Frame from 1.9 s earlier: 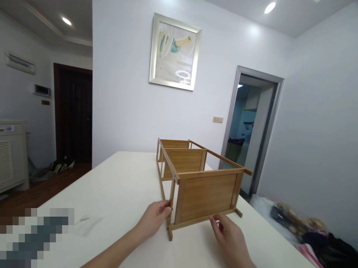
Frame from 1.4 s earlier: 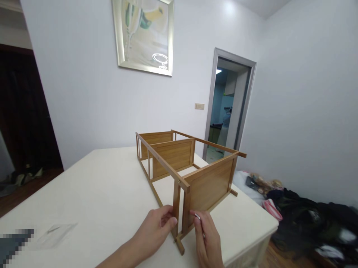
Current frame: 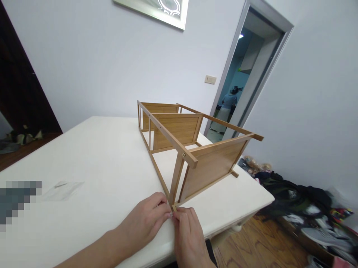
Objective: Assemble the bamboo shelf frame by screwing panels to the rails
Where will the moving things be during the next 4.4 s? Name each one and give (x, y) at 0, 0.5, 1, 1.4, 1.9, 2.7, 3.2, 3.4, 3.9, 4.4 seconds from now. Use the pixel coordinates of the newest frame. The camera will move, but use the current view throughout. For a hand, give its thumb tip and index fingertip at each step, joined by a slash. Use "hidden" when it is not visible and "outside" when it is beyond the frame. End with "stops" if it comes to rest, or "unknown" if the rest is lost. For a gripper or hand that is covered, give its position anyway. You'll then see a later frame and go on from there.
small metal hex key: (171, 215) (161, 205) (172, 200) (170, 194) (154, 192) (155, 196) stops
left hand: (166, 211)/(172, 214) (158, 204)/(159, 212) (173, 198)/(172, 204) (169, 190)/(169, 198) (148, 192)/(150, 199) (150, 197)/(149, 204) (151, 201)/(151, 205) (153, 203)/(154, 204) (150, 202)/(156, 198) (151, 196)/(155, 197)
right hand: (178, 218)/(170, 217) (172, 215)/(171, 208) (176, 212)/(177, 207) (181, 208)/(182, 205) (178, 200)/(175, 196) (179, 204)/(179, 198) (179, 206)/(178, 198) stops

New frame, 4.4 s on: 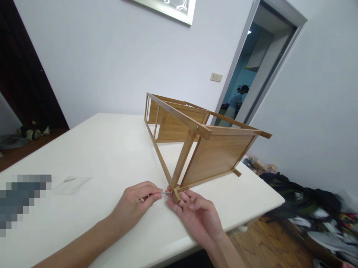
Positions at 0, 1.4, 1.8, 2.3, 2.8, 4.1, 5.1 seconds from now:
left hand: (160, 193)/(164, 195) (160, 192)/(153, 210) (161, 195)/(156, 199) (161, 197)/(153, 204) (157, 202)/(156, 205) (161, 202)/(154, 215) (160, 195)/(158, 197)
right hand: (190, 207)/(189, 196) (190, 208)/(190, 196) (190, 208)/(187, 194) (190, 208)/(183, 191) (190, 209)/(186, 194) (191, 209)/(186, 194) (187, 202)/(191, 201)

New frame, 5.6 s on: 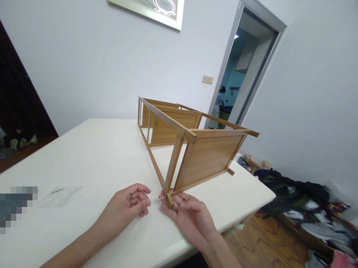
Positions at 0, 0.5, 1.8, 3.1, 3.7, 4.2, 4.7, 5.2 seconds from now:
bamboo three-tier shelf frame: (185, 142) (184, 143) (184, 143) (184, 143) (182, 144) (179, 141) stops
small metal hex key: (155, 201) (157, 201) (157, 201) (156, 200) (156, 200) (148, 189) stops
left hand: (152, 198)/(151, 194) (150, 203)/(152, 195) (154, 208)/(150, 218) (154, 200)/(150, 213) (157, 201)/(148, 209) (149, 187)/(143, 196) (142, 185)/(141, 191) (142, 186)/(141, 191)
right hand: (180, 206)/(180, 198) (180, 206)/(179, 197) (180, 205)/(183, 201) (180, 206)/(184, 203) (176, 203)/(176, 199) (165, 191)/(159, 187) (162, 191)/(156, 186) (162, 191)/(158, 187)

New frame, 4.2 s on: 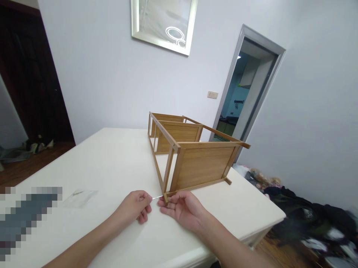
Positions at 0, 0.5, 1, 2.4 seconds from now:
left hand: (157, 195)/(151, 204) (151, 193)/(149, 199) (150, 194)/(149, 200) (151, 199)/(150, 204)

